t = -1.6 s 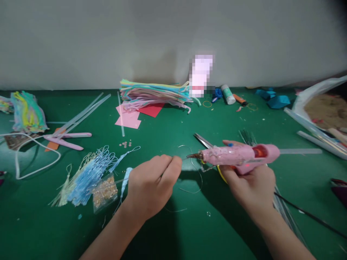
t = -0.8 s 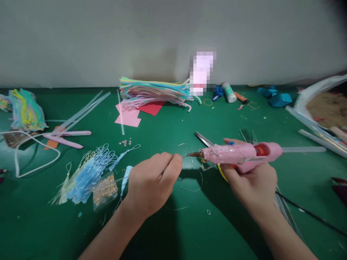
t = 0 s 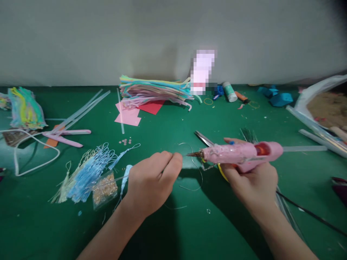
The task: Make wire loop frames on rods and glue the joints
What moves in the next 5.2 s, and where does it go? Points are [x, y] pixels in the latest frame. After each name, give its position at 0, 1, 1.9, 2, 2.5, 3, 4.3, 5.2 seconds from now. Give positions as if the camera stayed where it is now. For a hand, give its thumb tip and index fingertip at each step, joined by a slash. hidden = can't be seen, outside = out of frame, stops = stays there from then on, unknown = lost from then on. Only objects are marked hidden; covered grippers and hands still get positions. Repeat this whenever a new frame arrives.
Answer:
pink hot glue gun: [241, 153] [240, 153] [239, 144] [231, 139] [234, 134] hidden [259, 117] [259, 117]
clear plastic rod: hidden [133, 174] [166, 169] [170, 165] [172, 168] [173, 174] hidden hidden
left hand: [172, 161]/[179, 159] [171, 161]/[180, 157] [176, 161]/[177, 173] [179, 159]/[176, 172] [187, 162]/[180, 174] [190, 163]/[181, 173] [198, 176]/[191, 187] [196, 172]/[187, 186]
right hand: [221, 157]/[220, 147] [222, 157]/[220, 145] [222, 153]/[224, 150] [218, 150]/[229, 139] [223, 146]/[234, 155] unknown

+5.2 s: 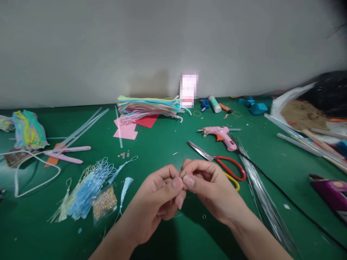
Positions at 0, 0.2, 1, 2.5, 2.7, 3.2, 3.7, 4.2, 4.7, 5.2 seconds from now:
left hand: [183, 177]/[177, 190] [182, 176]/[178, 189] [181, 171]/[177, 186] [183, 177]/[178, 190] [184, 178]/[179, 191] [184, 177]/[180, 190] [184, 176]/[179, 189] [183, 174]/[178, 188] stops
right hand: [181, 185]/[184, 180] [181, 182]/[184, 178] [182, 177]/[182, 173] [184, 183]/[186, 178] [183, 183]/[187, 180] [184, 181]/[186, 180] [184, 179]/[185, 178] stops

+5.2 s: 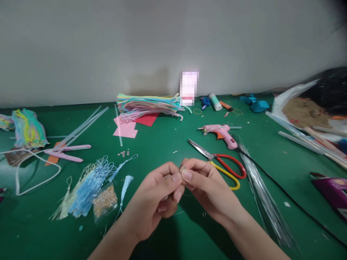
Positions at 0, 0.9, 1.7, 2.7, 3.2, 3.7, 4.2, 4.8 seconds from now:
clear plastic rod: hidden [159, 219] [161, 223] hidden hidden hidden [168, 209] [172, 210]
left hand: [182, 172]/[177, 186] [181, 172]/[176, 185] [185, 179]/[182, 187] [183, 174]/[178, 186] [185, 173]/[178, 186] [184, 172]/[179, 186] [186, 174]/[185, 182] [184, 179]/[186, 184]
right hand: [182, 176]/[183, 174] [182, 173]/[184, 174] [185, 181]/[184, 177] [184, 176]/[184, 175] [184, 175]/[185, 176] [183, 174]/[185, 176] [184, 164]/[187, 168] [185, 161]/[189, 169]

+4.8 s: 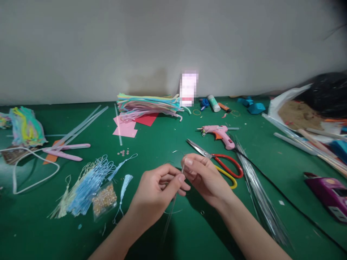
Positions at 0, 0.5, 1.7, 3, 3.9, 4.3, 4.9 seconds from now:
clear plastic rod: [172, 207] [172, 210] [171, 211] [158, 218] [159, 216] [160, 215] [162, 212]
left hand: [184, 177]/[185, 183] [182, 178]/[186, 180] [185, 179]/[185, 187] [177, 166]/[181, 175] [179, 165]/[177, 175] [178, 165]/[179, 174] [178, 162]/[180, 169]
right hand: [185, 160]/[188, 168] [183, 157]/[190, 167] [184, 157]/[190, 166] [177, 159]/[181, 171] [176, 158]/[179, 168] [176, 158]/[180, 169] [178, 158]/[179, 165]

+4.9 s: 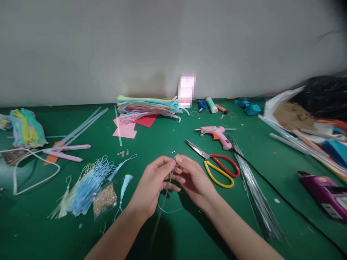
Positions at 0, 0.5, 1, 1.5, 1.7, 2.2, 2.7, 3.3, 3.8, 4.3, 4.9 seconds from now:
clear plastic rod: [162, 209] [161, 210] [159, 210] [158, 210] [159, 210] [148, 201] [149, 201] [148, 199] [145, 197] [147, 199] [151, 201]
thin curved silver wire: hidden hidden hidden hidden hidden [190, 176] [190, 176] [179, 179] [200, 168] [189, 167] [172, 175]
left hand: [177, 161]/[178, 168] [178, 162]/[178, 169] [177, 164]/[175, 169] [178, 164]/[175, 168] [177, 164]/[175, 169] [161, 154]/[160, 158] [162, 155]/[162, 158] [163, 155]/[162, 158] [160, 153]/[157, 158] [160, 151]/[158, 157] [164, 153]/[163, 159]
right hand: [176, 157]/[177, 164] [175, 158]/[176, 164] [175, 158]/[175, 163] [175, 158]/[174, 164] [175, 159]/[173, 163] [192, 163]/[192, 157] [179, 151]/[178, 152] [178, 154]/[173, 153] [186, 143]/[180, 142] [180, 131]/[182, 137] [165, 141]/[171, 149]

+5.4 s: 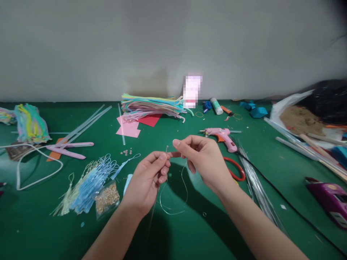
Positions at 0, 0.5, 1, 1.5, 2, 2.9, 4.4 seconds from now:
right hand: [172, 141]/[180, 153] [170, 142]/[178, 152] [170, 143]/[177, 151] [171, 141]/[176, 150] [170, 141]/[176, 150] [172, 142]/[178, 151] [179, 138]/[172, 143]

